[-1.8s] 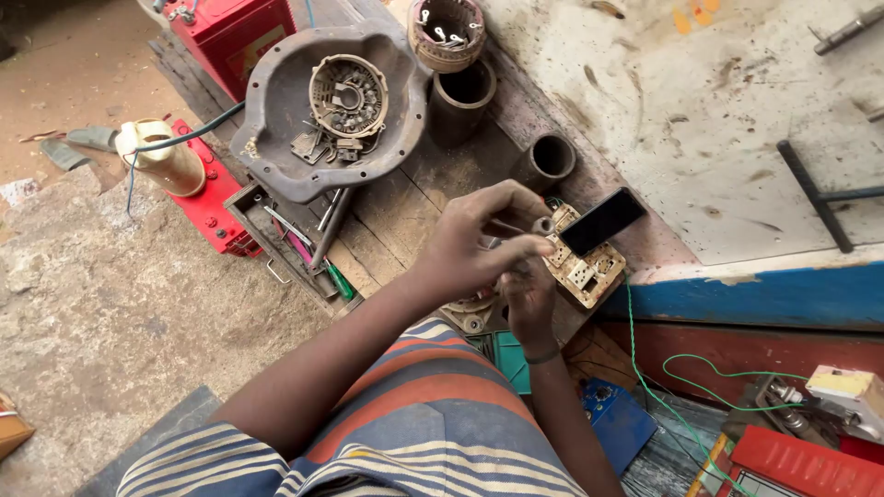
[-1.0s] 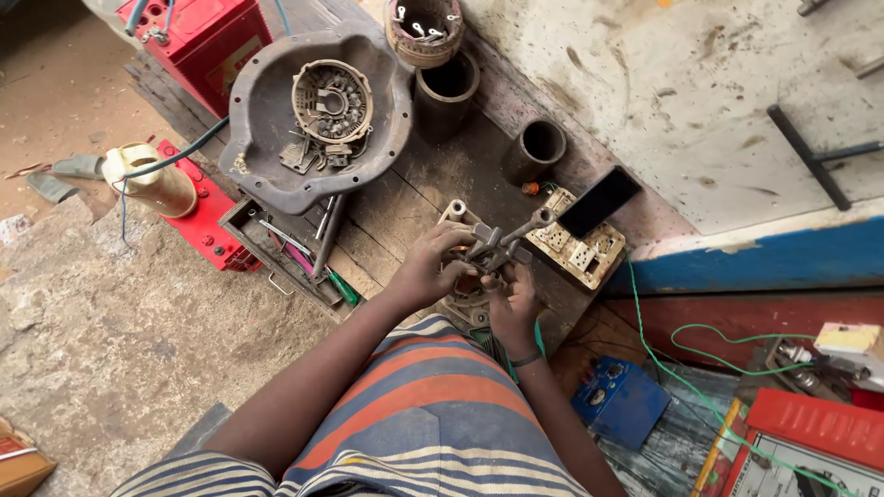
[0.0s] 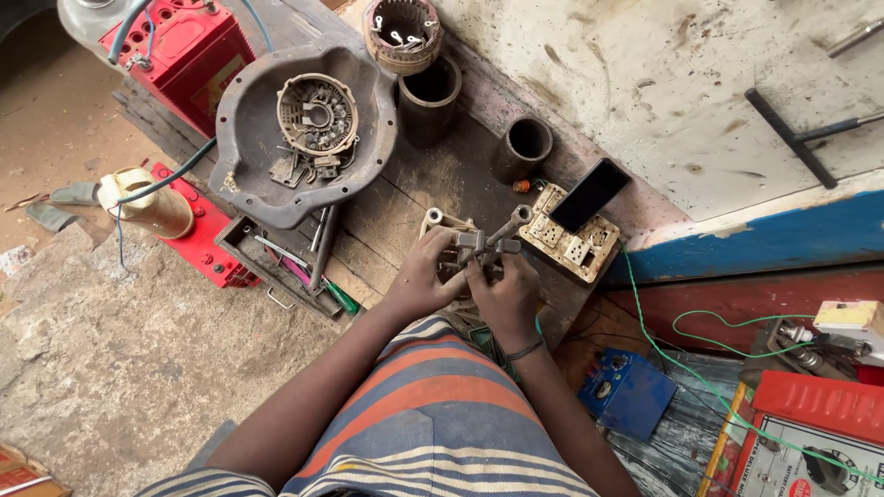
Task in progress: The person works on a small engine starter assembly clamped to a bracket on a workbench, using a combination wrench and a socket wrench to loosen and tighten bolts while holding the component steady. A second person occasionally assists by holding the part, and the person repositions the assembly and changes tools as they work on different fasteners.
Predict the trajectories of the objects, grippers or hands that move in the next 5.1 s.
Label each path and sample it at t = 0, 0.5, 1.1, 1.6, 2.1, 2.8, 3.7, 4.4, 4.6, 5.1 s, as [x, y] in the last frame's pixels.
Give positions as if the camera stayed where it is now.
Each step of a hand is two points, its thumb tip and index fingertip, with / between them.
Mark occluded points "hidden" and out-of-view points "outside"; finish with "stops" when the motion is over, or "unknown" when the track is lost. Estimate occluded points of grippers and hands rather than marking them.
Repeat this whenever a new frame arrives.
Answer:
metal gear puller: [485, 246] [488, 249] [490, 248] [488, 251] [487, 250] [516, 246] [527, 265] [491, 247] stops
long silver ring wrench: hidden hidden hidden hidden hidden [392, 253] [426, 292] [631, 332] [606, 330] [639, 282]
starter assembly in cream housing: [456, 269] [456, 269] [498, 275] [497, 274] [494, 279] [520, 288] [550, 305] [502, 274] [500, 272] [491, 278]
left hand: [471, 270]/[469, 239] [468, 273]/[477, 238] [479, 273]/[475, 251] [476, 270]/[481, 245] [474, 272]/[484, 247] [414, 257]/[440, 243] [421, 259]/[469, 253] [475, 267]/[476, 239] [472, 266]/[473, 240] [471, 268]/[473, 246]
right hand: [472, 261]/[484, 256] [469, 269]/[485, 263] [485, 285]/[496, 259] [488, 296]/[491, 263] [488, 306]/[492, 258] [554, 223]/[543, 195] [585, 238]/[577, 216] [730, 257]/[719, 223] [657, 282]/[631, 257] [637, 275]/[618, 281]

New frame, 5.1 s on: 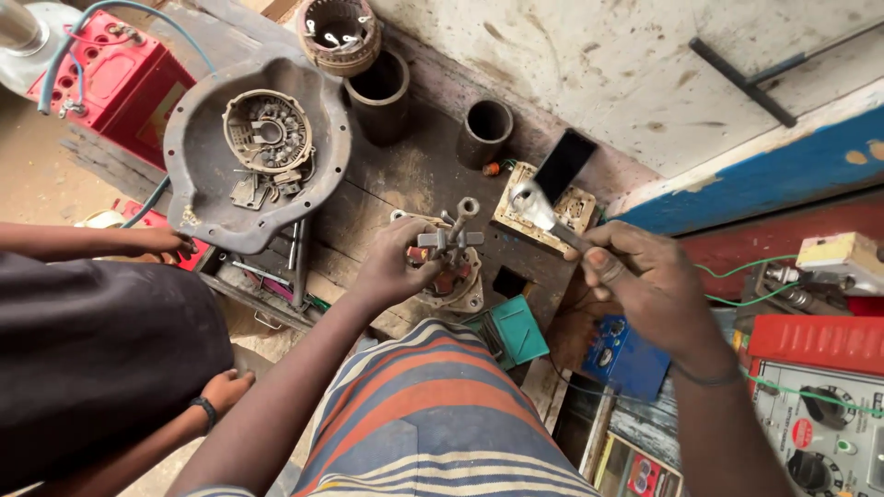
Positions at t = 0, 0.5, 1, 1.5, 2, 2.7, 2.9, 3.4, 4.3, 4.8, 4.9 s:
long silver ring wrench: [597, 254] [620, 156] [568, 94] [671, 162] [758, 197] [743, 117] [644, 127] [554, 116] [412, 64] [424, 71] [448, 69]
left hand: [438, 262]/[436, 240] [442, 263]/[440, 234] [441, 265]/[441, 236] [440, 263]/[439, 237] [441, 265]/[441, 235] [445, 268]/[444, 235] [447, 267]/[435, 240] [432, 270]/[423, 239] [428, 266]/[420, 229] [432, 266]/[424, 235] [434, 265]/[425, 237]
right hand: [591, 249]/[577, 256] [565, 172]/[568, 170] [540, 133]/[537, 134] [824, 127]/[800, 135] [835, 306]/[761, 295] [772, 102]/[741, 119] [632, 116]/[613, 157] [473, 186]/[518, 158] [444, 211]/[445, 185] [445, 190]/[437, 174] [448, 191]/[446, 162]

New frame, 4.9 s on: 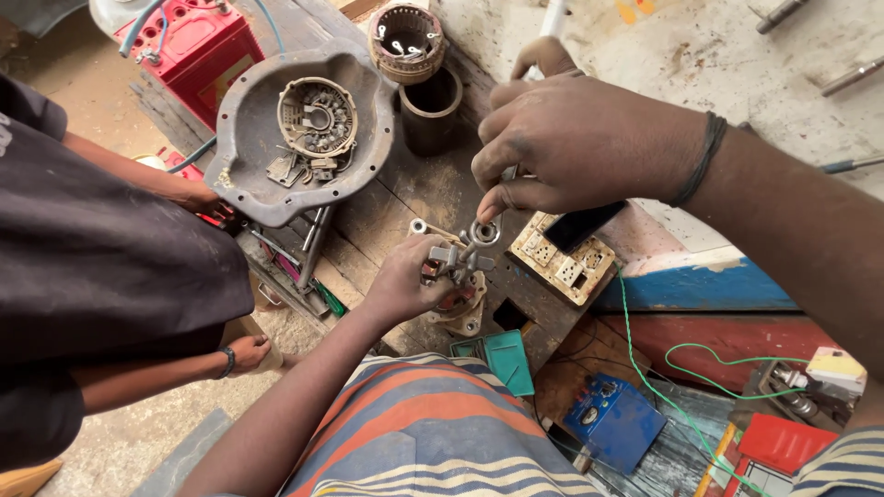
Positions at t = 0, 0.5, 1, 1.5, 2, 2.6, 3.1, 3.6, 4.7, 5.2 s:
long silver ring wrench: [525, 104] [606, 259] [531, 361] [572, 182] [537, 136] [592, 146] [650, 209] [552, 123] [527, 140] [550, 148]
left hand: [454, 281]/[452, 252] [451, 277]/[451, 249] [455, 275]/[457, 249] [441, 276]/[449, 246] [449, 278]/[454, 250] [446, 274]/[452, 249] [452, 277]/[455, 249] [456, 286]/[457, 251] [447, 293]/[461, 258] [480, 295]/[440, 255]
right hand: [499, 214]/[503, 187] [524, 262]/[517, 219] [502, 291]/[489, 205] [551, 180]/[533, 168] [493, 249]/[505, 224] [483, 242]/[495, 204] [502, 231]/[510, 206] [511, 235]/[494, 231] [525, 252]/[501, 258] [520, 265]/[495, 252]

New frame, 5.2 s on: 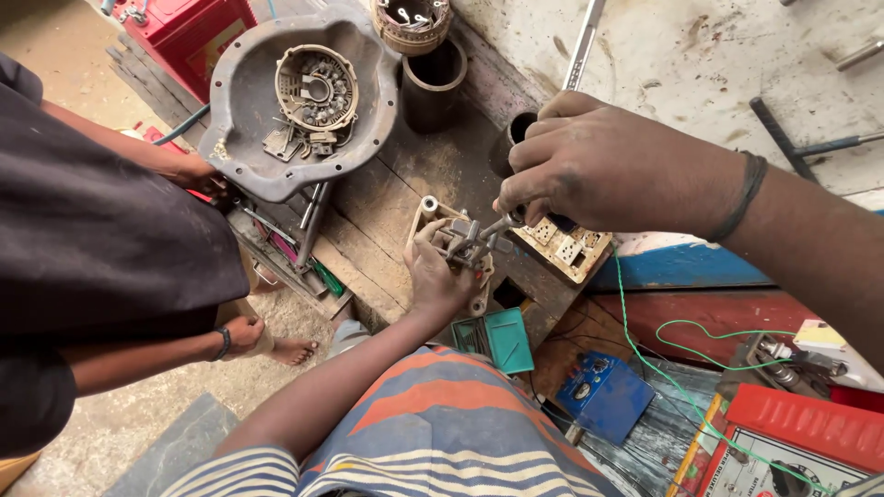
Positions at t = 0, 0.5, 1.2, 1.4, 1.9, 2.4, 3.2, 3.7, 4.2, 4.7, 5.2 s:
metal gear puller: [474, 242] [477, 231] [474, 251] [472, 229] [472, 229] [472, 229] [472, 229] [478, 215] stops
long silver ring wrench: [566, 99] [631, 127] [605, 178] [664, 275] [556, 378] [528, 396] [518, 327] [481, 302] [488, 264] stops
screwdriver with pink shaft and green handle: [325, 275] [325, 275] [325, 275] [325, 275] [325, 275] [311, 269] [307, 317] [385, 278] [395, 270] [383, 253] [384, 255]
left hand: [482, 265]/[442, 224] [465, 255]/[456, 208] [450, 271]/[441, 218] [401, 279]/[383, 233] [277, 260]/[272, 257] [314, 257]/[295, 256] [278, 363]/[276, 363] [337, 327]/[340, 326] [354, 305]/[351, 306] [338, 284]/[333, 285] [336, 290]/[335, 286]
right hand: [532, 223]/[507, 210] [539, 208]/[507, 192] [565, 247]/[535, 210] [637, 301]/[642, 245] [578, 337]/[586, 329] [558, 350]/[540, 342] [522, 251]/[526, 259] [461, 252]/[481, 238] [453, 253]/[478, 253] [455, 242]/[469, 229] [450, 248]/[468, 242]

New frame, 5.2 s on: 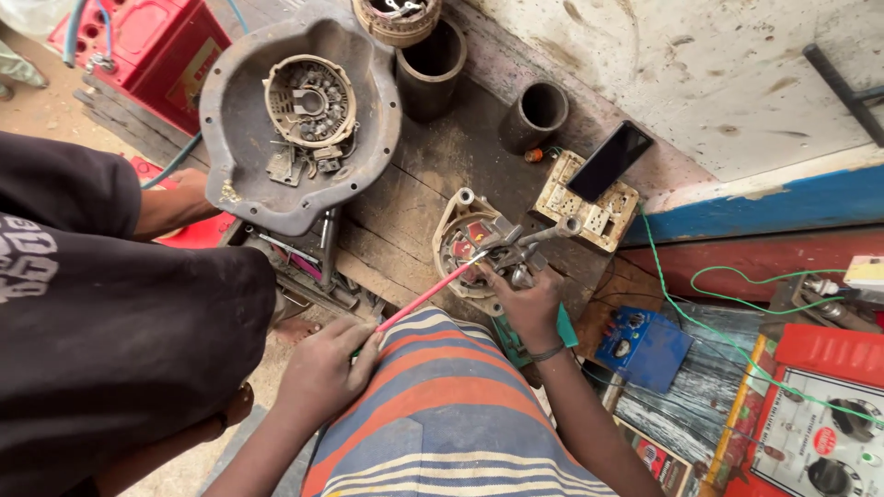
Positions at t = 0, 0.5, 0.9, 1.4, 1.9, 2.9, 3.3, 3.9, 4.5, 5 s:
metal gear puller: [515, 244] [511, 247] [511, 247] [514, 247] [516, 252] [526, 247] [503, 258] [498, 255] [492, 253] [490, 253]
long silver ring wrench: [522, 282] [577, 287] [705, 222] [701, 173] [713, 136] [681, 140] [642, 112] [649, 157] [646, 167] [648, 170]
screwdriver with pink shaft and green handle: [421, 300] [380, 343] [406, 227] [521, 224] [525, 224] [475, 200] [442, 214] [382, 350] [391, 329] [400, 330]
left hand: [378, 341]/[375, 335] [342, 393]/[338, 389] [457, 277]/[447, 235] [486, 265]/[494, 236] [477, 264]/[499, 242] [499, 285]/[484, 223] [457, 277]/[457, 245] [374, 392]/[388, 375] [385, 375]/[401, 359] [392, 385]/[396, 364]
right hand: [483, 271]/[500, 261] [577, 270]/[567, 262] [618, 254]/[615, 224] [572, 250]/[562, 221] [574, 259]/[562, 225] [596, 253]/[578, 224] [627, 248]/[559, 233] [609, 249]/[563, 223] [591, 275]/[564, 246] [587, 280]/[561, 248]

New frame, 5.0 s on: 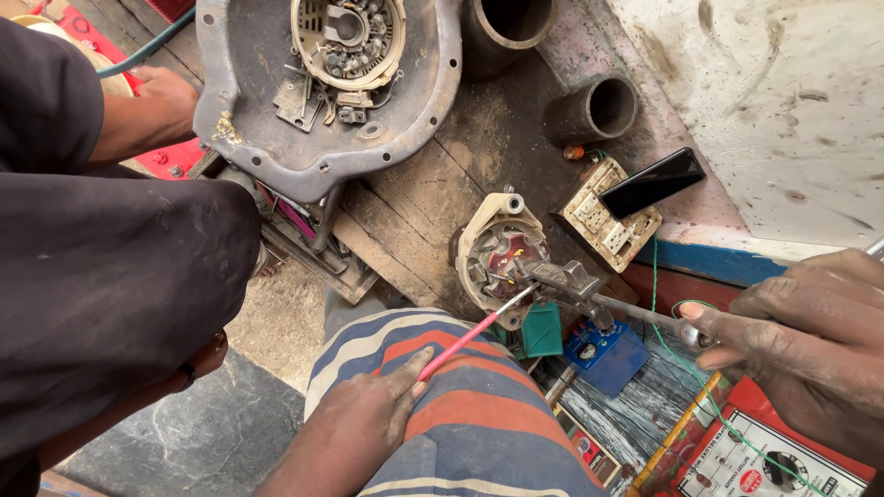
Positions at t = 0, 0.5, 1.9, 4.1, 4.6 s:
metal gear puller: [580, 290] [574, 293] [597, 307] [575, 277] [577, 273]
long silver ring wrench: [829, 276] [799, 290] [827, 351] [787, 298] hidden
screwdriver with pink shaft and green handle: [456, 347] [452, 348] [407, 221] [428, 206] [428, 206]
left hand: [420, 392]/[419, 364] [409, 399]/[417, 350] [391, 251]/[388, 240] [538, 297]/[536, 259] [533, 292]/[533, 255]
right hand: [698, 359]/[679, 318] [683, 359]/[670, 317] [696, 364]/[710, 309] [843, 376]/[838, 382] unknown

